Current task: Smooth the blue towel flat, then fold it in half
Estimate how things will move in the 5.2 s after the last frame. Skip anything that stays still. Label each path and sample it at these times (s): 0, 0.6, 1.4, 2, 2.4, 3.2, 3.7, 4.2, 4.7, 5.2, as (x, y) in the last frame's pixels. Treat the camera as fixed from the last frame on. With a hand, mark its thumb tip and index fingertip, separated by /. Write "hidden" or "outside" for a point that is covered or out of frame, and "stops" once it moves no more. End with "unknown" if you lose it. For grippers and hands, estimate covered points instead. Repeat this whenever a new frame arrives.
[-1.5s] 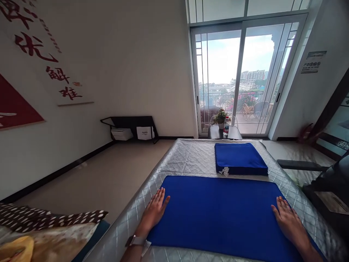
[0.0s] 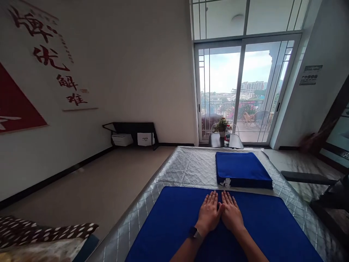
left hand: (221, 206)/(219, 196) (210, 202)/(205, 191) (171, 197)/(168, 188) (172, 196)/(169, 187) (173, 197)/(169, 188) (198, 197)/(196, 188) (222, 203)/(219, 193) (221, 203)/(220, 193) (220, 203)/(220, 194) (208, 200)/(205, 190)
right hand: (220, 206)/(222, 194) (233, 205)/(235, 194) (276, 208)/(278, 201) (277, 211)/(280, 201) (276, 209)/(279, 200) (243, 204)/(242, 193) (220, 204)/(218, 192) (220, 203)/(218, 192) (220, 204)/(219, 193) (239, 204)/(242, 194)

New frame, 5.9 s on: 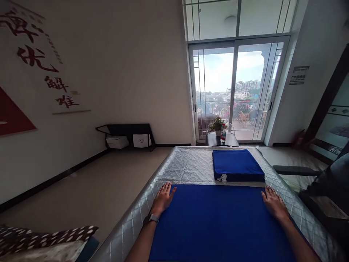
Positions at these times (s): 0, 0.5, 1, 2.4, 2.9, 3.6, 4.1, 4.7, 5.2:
left hand: (174, 190)/(171, 183) (175, 189)/(171, 183) (193, 191)/(192, 184) (185, 192)/(184, 185) (172, 192)/(169, 184) (186, 189)/(183, 182) (219, 204)/(217, 194) stops
right hand: (265, 197)/(267, 189) (264, 195)/(267, 188) (240, 197)/(241, 187) (257, 197)/(257, 189) (264, 197)/(266, 188) (247, 197)/(249, 187) (216, 204)/(216, 193) stops

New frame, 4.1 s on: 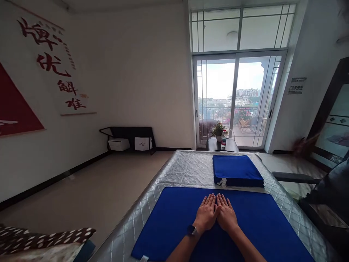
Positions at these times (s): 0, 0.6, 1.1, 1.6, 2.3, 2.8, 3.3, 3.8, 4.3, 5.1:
left hand: (219, 207)/(217, 197) (219, 207)/(217, 197) (219, 208)/(217, 198) (218, 207)/(217, 197) (220, 207)/(217, 197) (204, 206)/(200, 196) (172, 204)/(172, 194) (168, 203)/(166, 194) (168, 204)/(167, 194) (220, 221)/(218, 207)
right hand: (216, 207)/(216, 197) (215, 206)/(216, 196) (216, 208)/(216, 197) (217, 208)/(215, 197) (217, 208)/(216, 197) (226, 208)/(228, 198) (266, 214)/(263, 204) (269, 215)/(267, 208) (269, 218)/(265, 207) (215, 221)/(216, 208)

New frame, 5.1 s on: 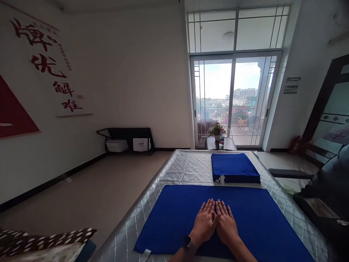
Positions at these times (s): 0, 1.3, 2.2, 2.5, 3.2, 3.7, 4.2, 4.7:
left hand: (218, 214)/(217, 202) (217, 213)/(217, 199) (209, 218)/(206, 205) (192, 218)/(189, 205) (164, 218)/(162, 207) (162, 219)/(161, 205) (162, 220)/(161, 205) (159, 220)/(158, 206)
right hand: (214, 215)/(215, 203) (212, 214)/(213, 202) (224, 217)/(227, 205) (237, 218)/(239, 206) (271, 227)/(265, 216) (272, 227)/(271, 213) (271, 227)/(269, 213) (266, 223)/(268, 210)

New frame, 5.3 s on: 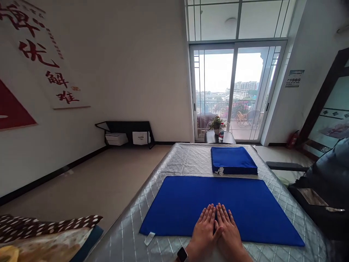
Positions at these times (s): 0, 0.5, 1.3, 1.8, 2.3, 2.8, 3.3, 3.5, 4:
left hand: (222, 229)/(218, 207) (221, 229)/(217, 206) (197, 230)/(196, 210) (159, 223)/(158, 207) (157, 225)/(152, 209) (159, 225)/(153, 210) (190, 215)/(187, 200) (217, 206)/(215, 193) (218, 206)/(216, 193)
right hand: (215, 223)/(213, 209) (215, 222)/(213, 208) (235, 225)/(235, 210) (276, 234)/(268, 219) (280, 233)/(276, 215) (282, 235)/(275, 224) (240, 211)/(241, 199) (217, 203)/(217, 193) (214, 204)/(213, 195)

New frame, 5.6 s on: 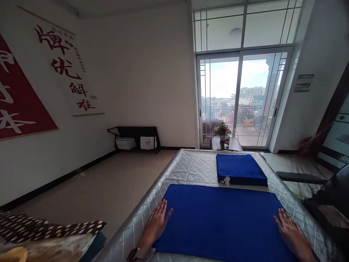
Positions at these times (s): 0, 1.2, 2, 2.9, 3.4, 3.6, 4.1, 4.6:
left hand: (170, 211)/(168, 202) (189, 209)/(188, 197) (221, 196)/(219, 188) (214, 195)/(210, 187) unknown
right hand: (280, 230)/(277, 219) (265, 218)/(264, 206) (218, 197)/(218, 189) (228, 198)/(231, 189) (259, 199)/(258, 193) (265, 199)/(266, 193) (266, 201)/(269, 192) (265, 198)/(269, 191)

